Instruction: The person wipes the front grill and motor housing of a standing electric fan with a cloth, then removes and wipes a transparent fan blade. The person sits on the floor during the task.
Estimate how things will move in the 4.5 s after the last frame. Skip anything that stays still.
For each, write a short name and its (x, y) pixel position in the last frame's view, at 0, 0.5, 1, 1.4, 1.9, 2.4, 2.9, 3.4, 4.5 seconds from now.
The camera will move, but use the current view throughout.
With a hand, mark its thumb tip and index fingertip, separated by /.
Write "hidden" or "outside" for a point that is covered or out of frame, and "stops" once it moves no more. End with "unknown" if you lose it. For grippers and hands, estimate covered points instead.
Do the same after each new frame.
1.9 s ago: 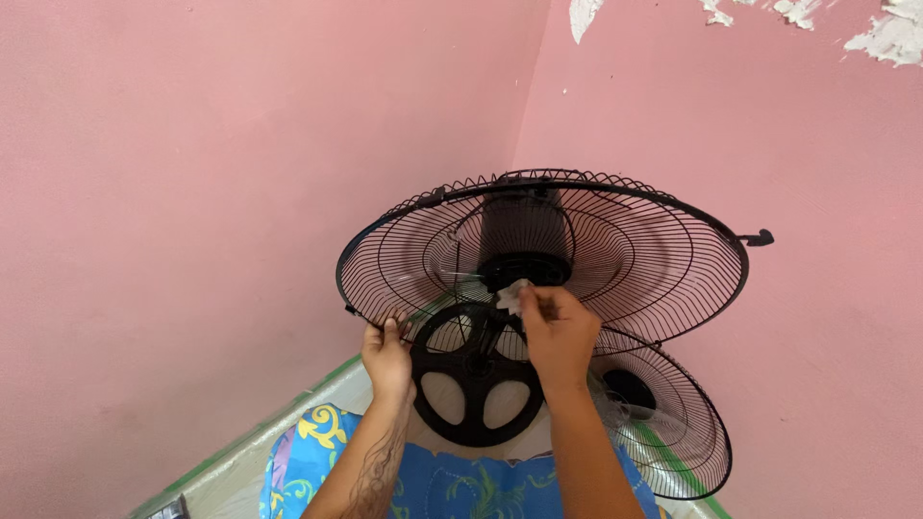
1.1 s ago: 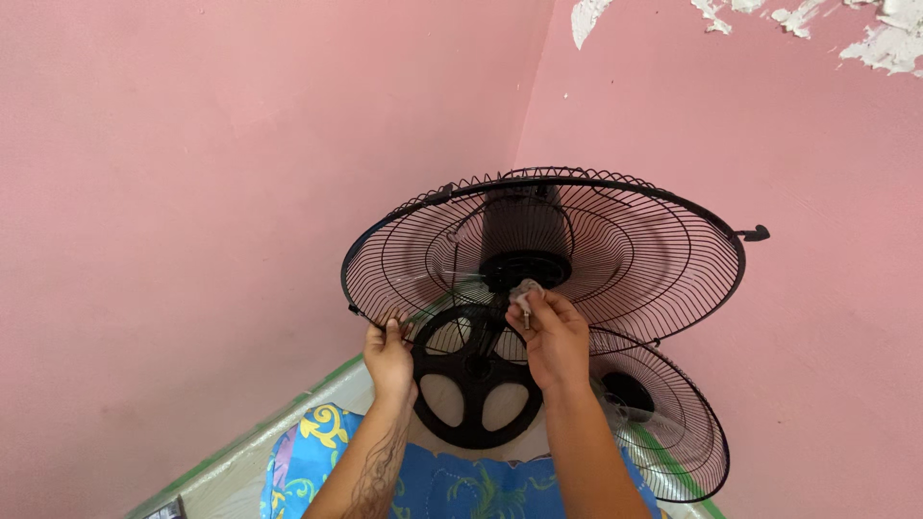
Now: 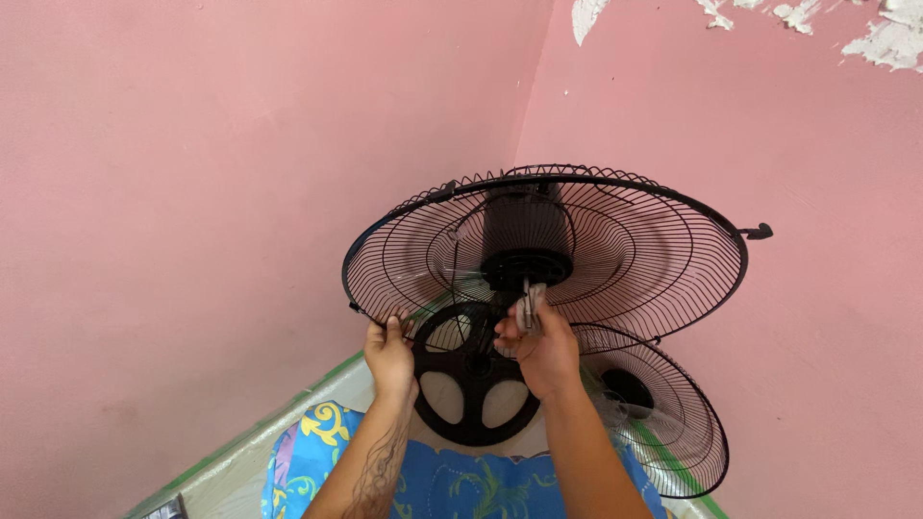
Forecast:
small white cleaning wipe: (529, 306) (521, 306) (549, 292) (546, 272) (527, 270) (534, 268) (533, 269) (522, 270) hidden
right hand: (543, 293)/(513, 309) (523, 304)/(518, 334) (542, 301)/(551, 299) (550, 278)/(557, 271) (536, 272)/(543, 270) (543, 280)/(547, 265) (539, 278)/(545, 265) (526, 275)/(528, 268) (505, 288)/(495, 268)

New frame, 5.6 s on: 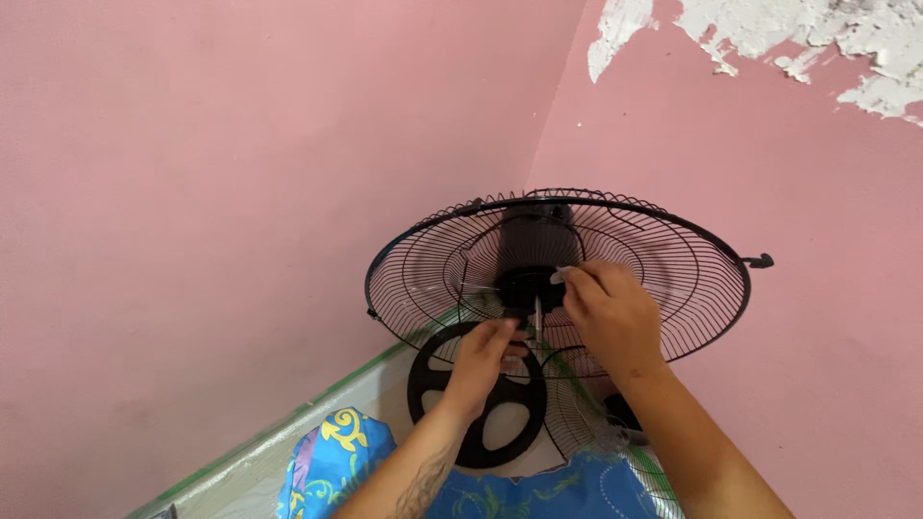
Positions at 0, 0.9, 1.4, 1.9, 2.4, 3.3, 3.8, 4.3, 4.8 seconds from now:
small white cleaning wipe: (560, 275) (522, 275) (577, 295) (569, 291) (563, 293) (546, 347) (540, 344) (548, 313) (544, 318)
left hand: (507, 321)/(517, 322) (526, 314)/(537, 312) (533, 316)/(542, 312) (534, 330)/(534, 309) (531, 332)/(529, 306) (531, 349)/(533, 334) (520, 339)/(530, 337) (523, 330)/(533, 327) (531, 329)/(538, 329)
right hand: (568, 282)/(570, 273) (533, 291)/(529, 271) (583, 296)/(589, 297) (576, 298)/(581, 292) (563, 295)/(571, 290) (553, 349)/(557, 331) (538, 348)/(542, 334) (549, 325)/(551, 312) (540, 314)/(543, 308)

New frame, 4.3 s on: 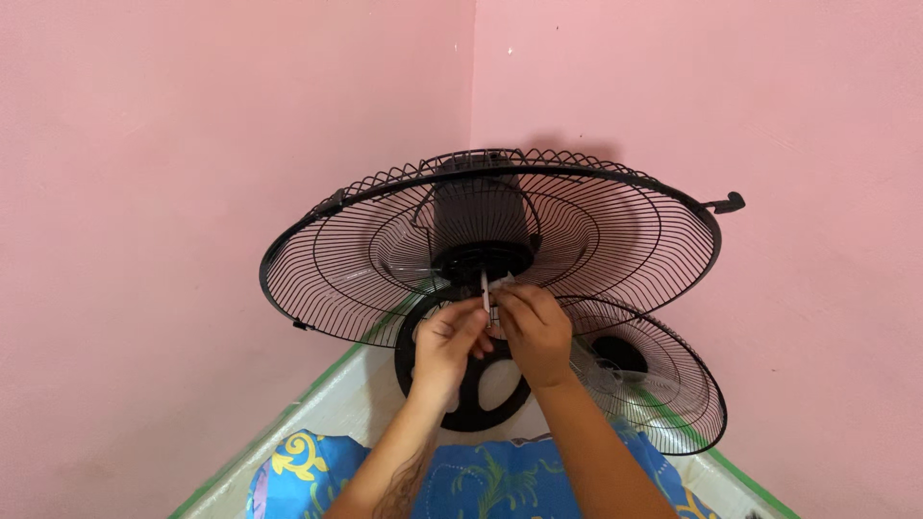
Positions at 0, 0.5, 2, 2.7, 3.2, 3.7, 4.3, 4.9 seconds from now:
small white cleaning wipe: (499, 290) (500, 293) (520, 259) (518, 269) (503, 256) (485, 263) (462, 268) (442, 273)
left hand: (478, 312)/(489, 305) (484, 310)/(494, 307) (490, 310)/(495, 286) (490, 310)/(494, 285) (492, 311)/(498, 288) (489, 313)/(497, 289) (493, 308)/(499, 285) (491, 308)/(497, 301)
right hand: (502, 303)/(501, 290) (494, 290)/(497, 282) (517, 269)/(520, 258) (521, 275)/(523, 263) (511, 265)/(507, 252) (495, 278)/(489, 263) (481, 278)/(470, 260) (476, 294)/(455, 273)

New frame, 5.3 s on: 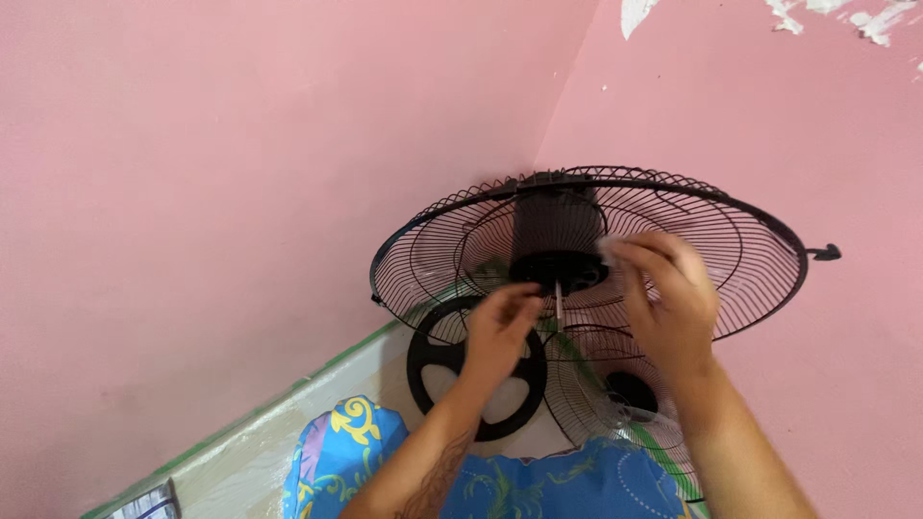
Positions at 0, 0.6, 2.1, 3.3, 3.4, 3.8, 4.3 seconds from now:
small white cleaning wipe: (609, 251) (580, 273) (580, 289) (575, 298) (570, 295) (578, 284) (573, 279)
left hand: (536, 302)/(537, 287) (497, 281)/(484, 260) (491, 282)/(469, 236) (495, 288)/(473, 236) stops
right hand: (615, 264)/(605, 248) (581, 280)/(584, 271) (577, 294)/(583, 284) (577, 299)/(579, 288) (573, 297)/(576, 287) (574, 285)/(580, 277) (576, 289)/(579, 278)

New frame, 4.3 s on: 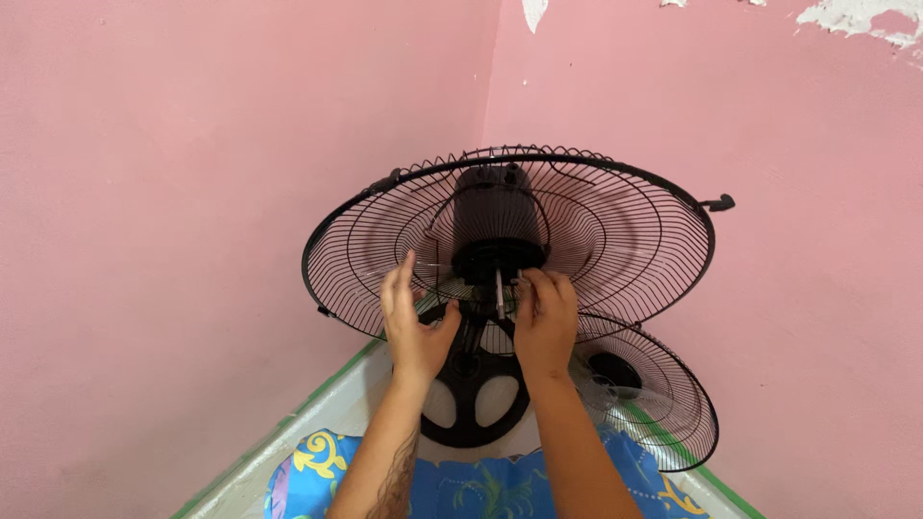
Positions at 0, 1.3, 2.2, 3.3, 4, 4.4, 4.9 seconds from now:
small white cleaning wipe: (521, 278) (496, 299) (480, 302) (485, 299) (469, 366) (463, 292) (474, 285)
right hand: (525, 287)/(527, 276) (501, 294)/(500, 287) (494, 298)/(482, 293) (496, 299)/(486, 291) (477, 375)/(471, 355) (482, 297)/(467, 286) (486, 298)/(487, 294)

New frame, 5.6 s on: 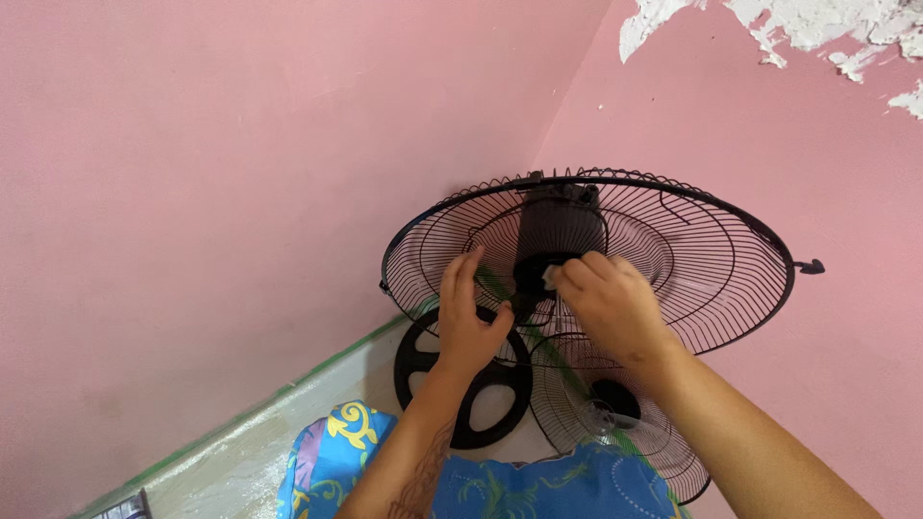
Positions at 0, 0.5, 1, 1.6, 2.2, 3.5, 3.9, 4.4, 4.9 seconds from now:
small white cleaning wipe: (552, 275) (559, 284) (552, 307) (572, 305) (596, 293) (566, 328) (510, 400) (489, 472) (491, 451)
left hand: (503, 305)/(480, 250) (501, 303)/(477, 250) (501, 302)/(477, 252) (501, 301)/(478, 250) (502, 302)/(479, 254) (524, 298)/(513, 275) (489, 421)/(493, 400) (482, 455)/(481, 451) (473, 440)/(477, 415)
right hand: (570, 292)/(559, 277) (576, 288)/(566, 272) (561, 325)/(552, 310) (589, 315)/(587, 297) (606, 301)/(609, 291) (579, 329)/(577, 315) (511, 420)/(520, 418) (514, 471)/(508, 456) (512, 458)/(512, 444)

